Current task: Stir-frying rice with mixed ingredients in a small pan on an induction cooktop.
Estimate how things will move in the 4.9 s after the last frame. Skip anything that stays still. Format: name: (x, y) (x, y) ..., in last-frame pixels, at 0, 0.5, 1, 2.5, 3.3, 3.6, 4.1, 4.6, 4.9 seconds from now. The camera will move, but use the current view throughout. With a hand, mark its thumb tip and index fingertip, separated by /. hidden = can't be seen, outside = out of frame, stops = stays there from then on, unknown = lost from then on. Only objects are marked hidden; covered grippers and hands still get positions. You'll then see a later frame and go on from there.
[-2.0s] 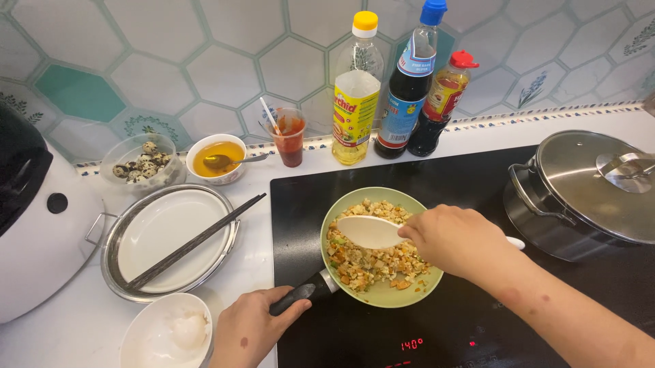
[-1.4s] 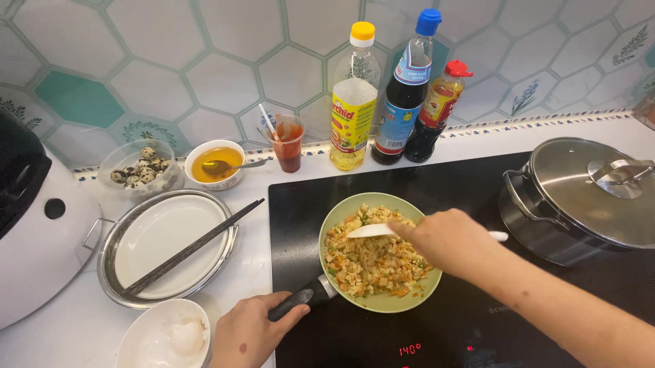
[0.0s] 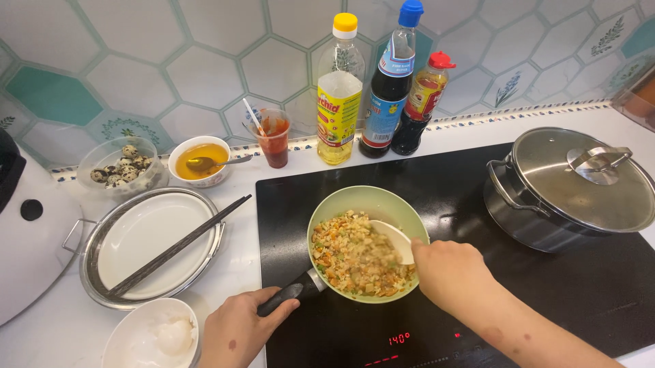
white plastic rice paddle: (403, 248) (400, 245) (396, 223) (381, 230) (377, 216) (384, 226) (396, 217) (392, 249) (401, 237)
right hand: (428, 264)/(422, 246) (420, 262)/(413, 238) (419, 237)/(397, 210) (411, 243)/(378, 218) (405, 222)/(371, 209) (415, 232)/(383, 218) (425, 238)/(398, 210) (431, 263)/(390, 234) (440, 256)/(401, 230)

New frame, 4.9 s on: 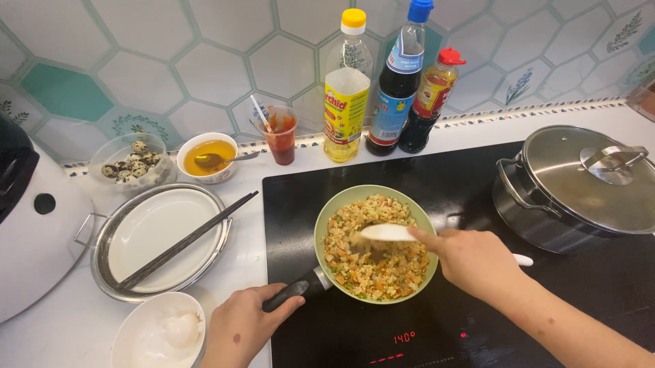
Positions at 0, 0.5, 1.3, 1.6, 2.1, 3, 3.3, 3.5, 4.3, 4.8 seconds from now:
white plastic rice paddle: (407, 234) (414, 234) (428, 247) (422, 227) (405, 275) (395, 233) (391, 248) (378, 220) (405, 221) (422, 224)
right hand: (448, 254)/(408, 227) (452, 246)/(412, 220) (469, 249)/(427, 241) (455, 232)/(420, 218) (433, 278)/(403, 260) (425, 241)/(392, 219) (413, 253)/(390, 239) (412, 232)/(375, 208) (441, 247)/(407, 213) (456, 258)/(434, 217)

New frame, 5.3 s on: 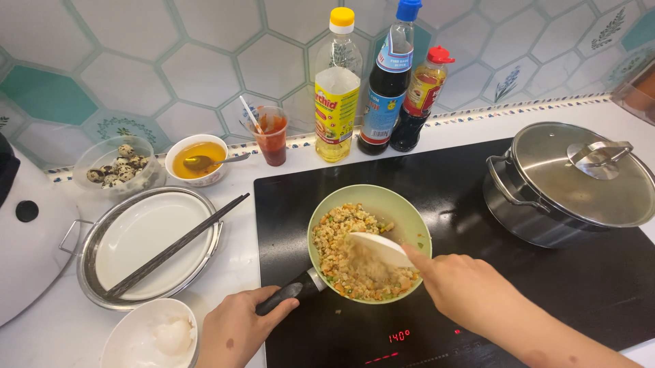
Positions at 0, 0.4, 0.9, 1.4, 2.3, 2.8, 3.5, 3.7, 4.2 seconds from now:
white plastic rice paddle: (399, 255) (390, 257) (398, 269) (398, 257) (381, 253) (384, 212) (402, 215) (393, 242) (401, 222)
right hand: (432, 280)/(405, 243) (418, 273)/(389, 245) (421, 271)/(397, 254) (418, 262)/(394, 244) (404, 270)/(366, 249) (411, 224)/(379, 205) (439, 239)/(403, 207) (431, 263)/(393, 233) (439, 243)/(401, 213)

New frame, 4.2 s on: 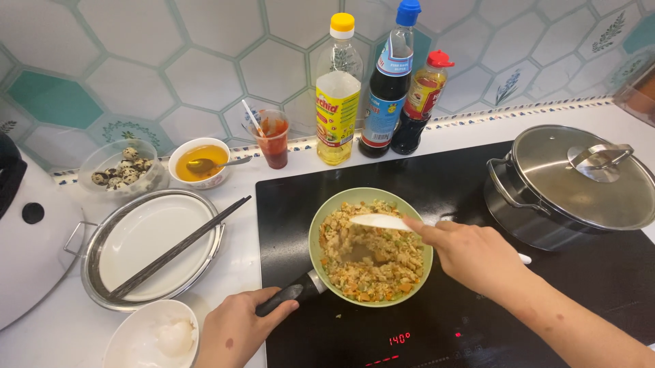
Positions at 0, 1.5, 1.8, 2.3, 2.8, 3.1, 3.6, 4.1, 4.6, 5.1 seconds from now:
white plastic rice paddle: (402, 224) (411, 249) (414, 226) (390, 240) (407, 230) (400, 231) (383, 206) (385, 235) (386, 230) (380, 236)
right hand: (440, 245)/(402, 215) (454, 252)/(411, 238) (456, 238)/(414, 215) (429, 251)/(389, 231) (442, 248)/(408, 218) (430, 256)/(402, 225) (409, 223)/(382, 199) (420, 250)/(385, 229) (415, 246)/(379, 226) (411, 248)/(370, 230)

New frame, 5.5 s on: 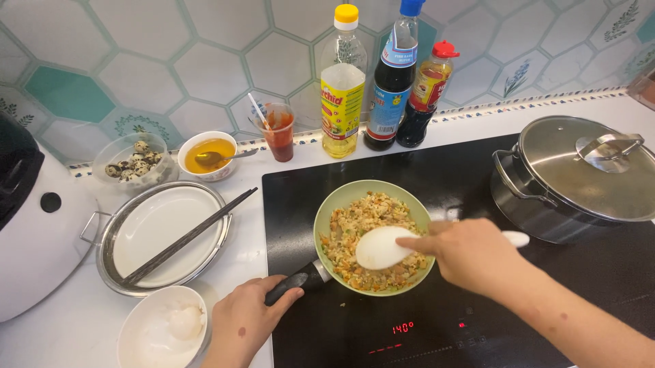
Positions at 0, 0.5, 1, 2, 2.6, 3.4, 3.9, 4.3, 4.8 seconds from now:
white plastic rice paddle: (405, 244) (408, 254) (402, 236) (416, 200) (402, 228) (381, 207) (389, 212) (400, 229) (401, 229)
left hand: (300, 294)/(285, 285) (300, 296)/(285, 289) (305, 293)/(283, 267) (358, 321)/(335, 317) (302, 298)/(288, 284) (299, 297)/(285, 283) (299, 298)/(285, 285) stops
right hand: (440, 251)/(395, 240) (444, 265)/(402, 247) (442, 247)/(397, 227) (432, 218)/(416, 191) (425, 241)/(401, 216) (412, 219)/(372, 201) (419, 230)/(387, 207) (431, 257)/(404, 223) (431, 251)/(403, 220)

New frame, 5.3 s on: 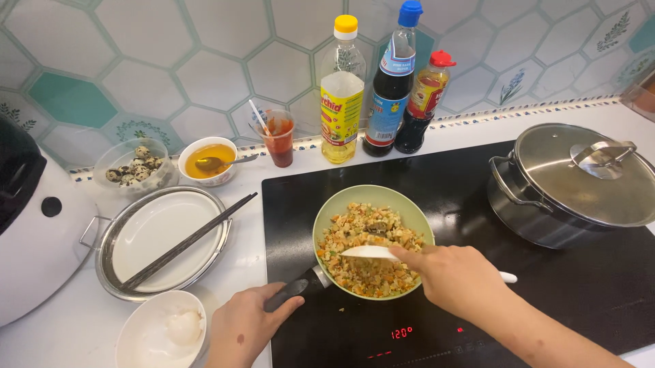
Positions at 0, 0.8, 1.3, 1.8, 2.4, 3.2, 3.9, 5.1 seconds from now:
white plastic rice paddle: (391, 254) (392, 253) (375, 220) (374, 228) (401, 240) (415, 250) (416, 216) (432, 252)
right hand: (427, 272)/(391, 245) (419, 266)/(391, 237) (409, 239)/(373, 207) (401, 246)/(360, 224) (436, 247)/(398, 231) (447, 260)/(406, 246) (449, 235)/(421, 210) (465, 253)/(430, 250)

